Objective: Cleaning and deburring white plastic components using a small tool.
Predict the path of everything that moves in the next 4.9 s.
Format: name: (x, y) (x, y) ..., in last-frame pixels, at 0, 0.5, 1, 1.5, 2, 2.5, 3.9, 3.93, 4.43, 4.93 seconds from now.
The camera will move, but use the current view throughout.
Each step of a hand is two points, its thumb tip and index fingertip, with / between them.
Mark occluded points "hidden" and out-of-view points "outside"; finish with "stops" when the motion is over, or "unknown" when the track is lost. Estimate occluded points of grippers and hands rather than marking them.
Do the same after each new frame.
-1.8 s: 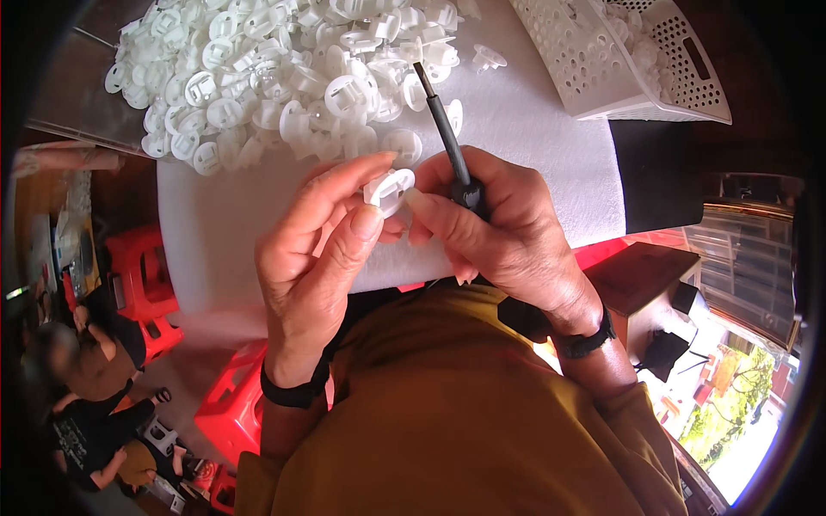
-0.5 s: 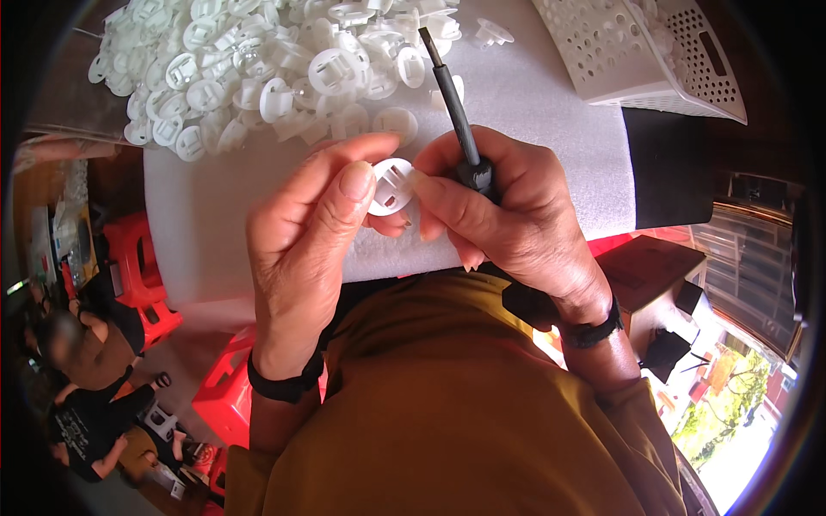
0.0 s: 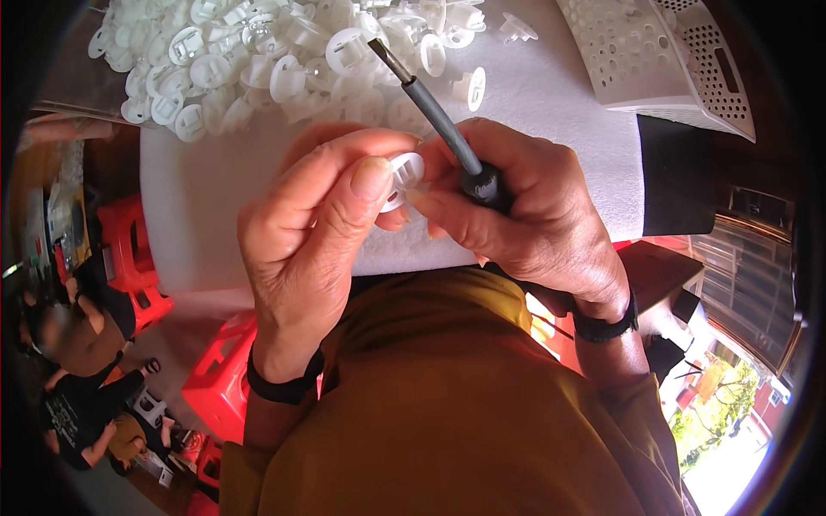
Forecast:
gray and black flathead screwdriver: (445, 129) (422, 151) (420, 139) (422, 167) (409, 187) (478, 130) (441, 203) (441, 204) (482, 206) (415, 123)
round white plastic component: (400, 179) (405, 188) (395, 183) (396, 186) (406, 183) (416, 181) (386, 170) (385, 170) (362, 161) (369, 181)
left hand: (376, 162)/(402, 146) (375, 161)/(401, 154) (372, 159)/(396, 144) (380, 189)/(402, 143) (389, 187)/(412, 154) (399, 196)/(415, 149) (363, 176)/(378, 134) (364, 176)/(379, 134) (340, 170)/(359, 125) (321, 202)/(343, 134)
right hand: (417, 211)/(420, 181) (426, 221)/(429, 190) (423, 206)/(423, 191) (428, 201)/(429, 180) (434, 215)/(434, 194) (442, 205)/(450, 196) (486, 246)/(473, 220) (485, 248)/(472, 221) (497, 253)/(497, 226) (415, 207)/(424, 188)

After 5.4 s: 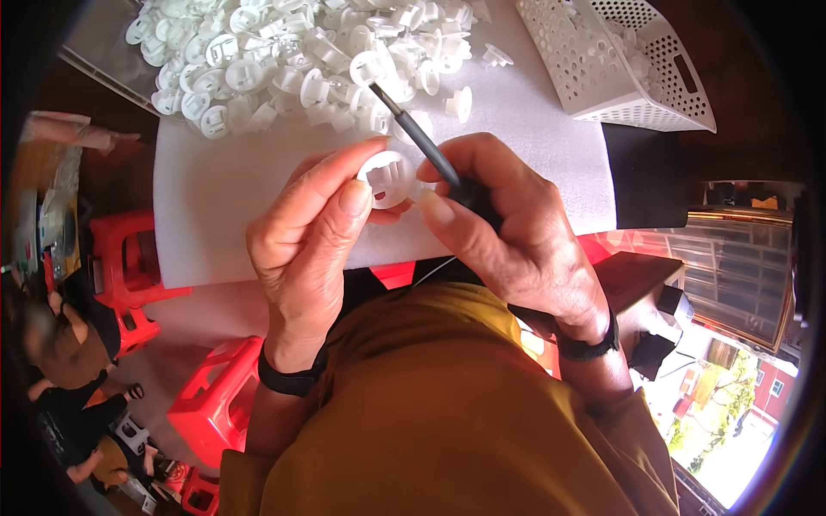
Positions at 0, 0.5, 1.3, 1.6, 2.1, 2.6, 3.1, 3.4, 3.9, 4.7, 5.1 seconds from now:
gray and black flathead screwdriver: (429, 148) (417, 204) (657, 107) (531, 87) (429, 177) (486, 150) (444, 132) (455, 126) (444, 142) (430, 155) (427, 140)
round white plastic component: (386, 178) (375, 172) (590, 109) hidden hidden hidden hidden hidden hidden hidden hidden
round white plastic component: (460, 104) (460, 104) (460, 104) (460, 104) (430, 141) (397, 184) (390, 170) (394, 175) stops
left hand: (352, 191)/(366, 143) (360, 186)/(370, 153) (419, 197)/(428, 151) (384, 178)/(397, 151) (376, 166)/(405, 158) (374, 187)/(392, 142) (376, 191)/(380, 126) (373, 198)/(377, 136) (381, 197)/(384, 143) (378, 189)/(388, 150) (376, 180)/(384, 137)
right hand: (433, 208)/(444, 185) (466, 240)/(459, 209) (600, 129)/(611, 141) (518, 114)/(539, 122) (455, 191)/(457, 166) (453, 196)/(448, 180) (414, 190)/(411, 195) (418, 190)/(418, 185) (415, 202)/(419, 173) (428, 196)/(423, 168) (429, 188)/(425, 163)

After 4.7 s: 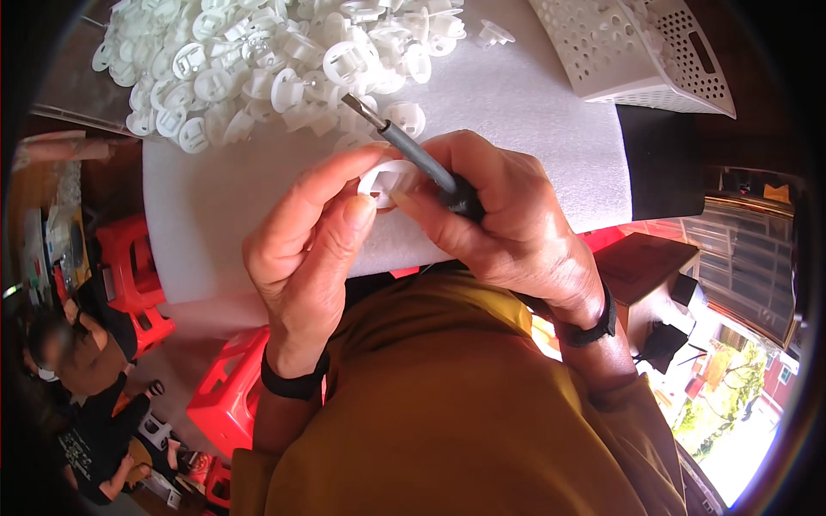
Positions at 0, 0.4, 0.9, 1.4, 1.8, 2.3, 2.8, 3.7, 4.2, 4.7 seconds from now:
gray and black flathead screwdriver: (418, 156) (414, 138) (413, 164) (415, 171) (420, 171) (394, 202) (454, 105) (443, 201) (421, 205) (423, 205)
round white plastic component: (388, 183) (384, 176) (390, 177) (395, 177) (397, 179) (389, 184) (398, 185) (379, 169) (373, 174) (380, 173)
left hand: (360, 201)/(369, 154) (357, 191)/(362, 141) (375, 188)/(377, 143) (384, 178)/(395, 146) (389, 182)/(402, 146) (378, 197)/(385, 176) (360, 197)/(393, 148) (347, 173)/(373, 136) (350, 168)/(378, 139) (356, 173)/(380, 142)
right hand: (418, 204)/(411, 171) (419, 193)/(413, 166) (422, 191)/(428, 180) (431, 190)/(433, 179) (431, 191)/(435, 182) (410, 215)/(411, 194) (414, 186)/(424, 178) (479, 238)/(469, 214) (473, 242)/(457, 220) (462, 238)/(452, 217)

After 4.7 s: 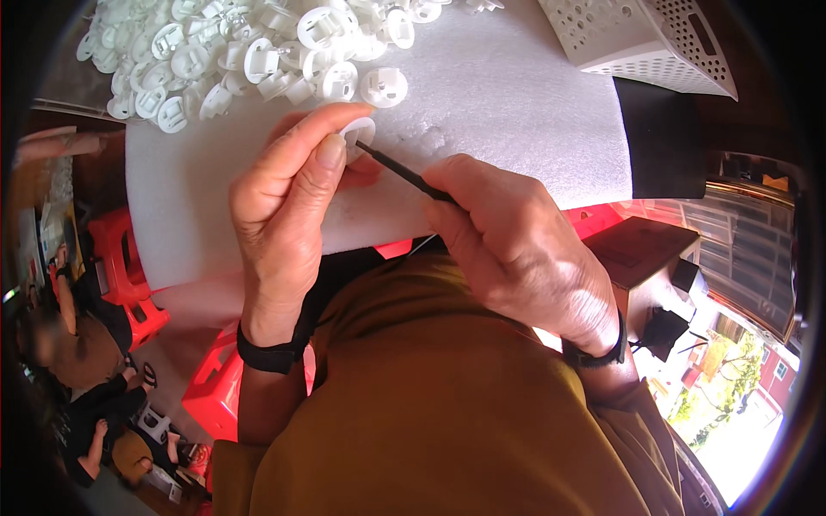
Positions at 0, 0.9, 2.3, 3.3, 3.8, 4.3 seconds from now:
gray and black flathead screwdriver: (405, 174) (391, 163) hidden (434, 47) (425, 66) (404, 89)
round white plastic component: (356, 138) (340, 136) hidden hidden hidden hidden
round white plastic component: (383, 86) (383, 86) (383, 86) (367, 143) (361, 154) (345, 163)
left hand: (330, 138)/(358, 109) (316, 148)/(337, 99) (336, 160)/(363, 116) (340, 153)/(360, 114) (330, 167)/(355, 112) (291, 142)/(356, 132)
right hand: (448, 209)/(437, 187) (463, 208)/(433, 162) (701, 5)/(696, 12) (382, 102)/(389, 118) (384, 131)/(392, 145) (382, 158)/(390, 156)

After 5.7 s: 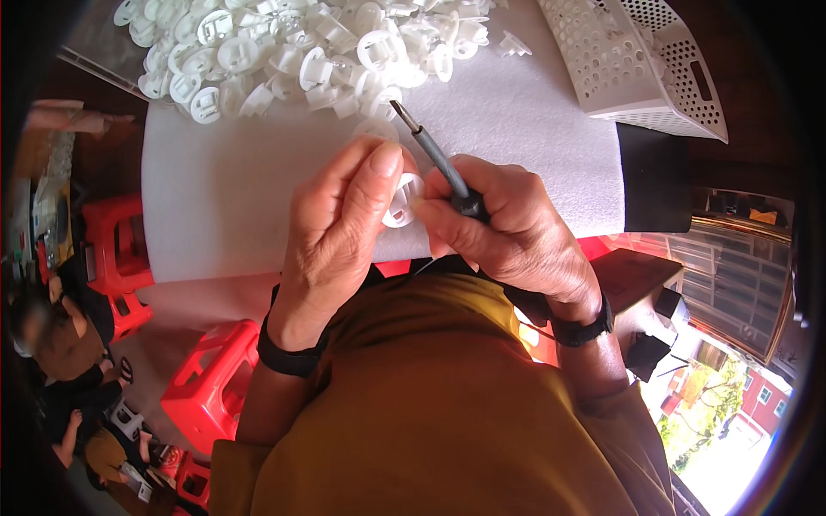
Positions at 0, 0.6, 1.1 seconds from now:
round white plastic component: (401, 200) (401, 167) (404, 169)
left hand: (385, 142)/(407, 177) (394, 190)/(408, 140) (387, 176)/(404, 141)
right hand: (425, 210)/(436, 214) (428, 196)/(431, 180) (423, 206)/(431, 190)

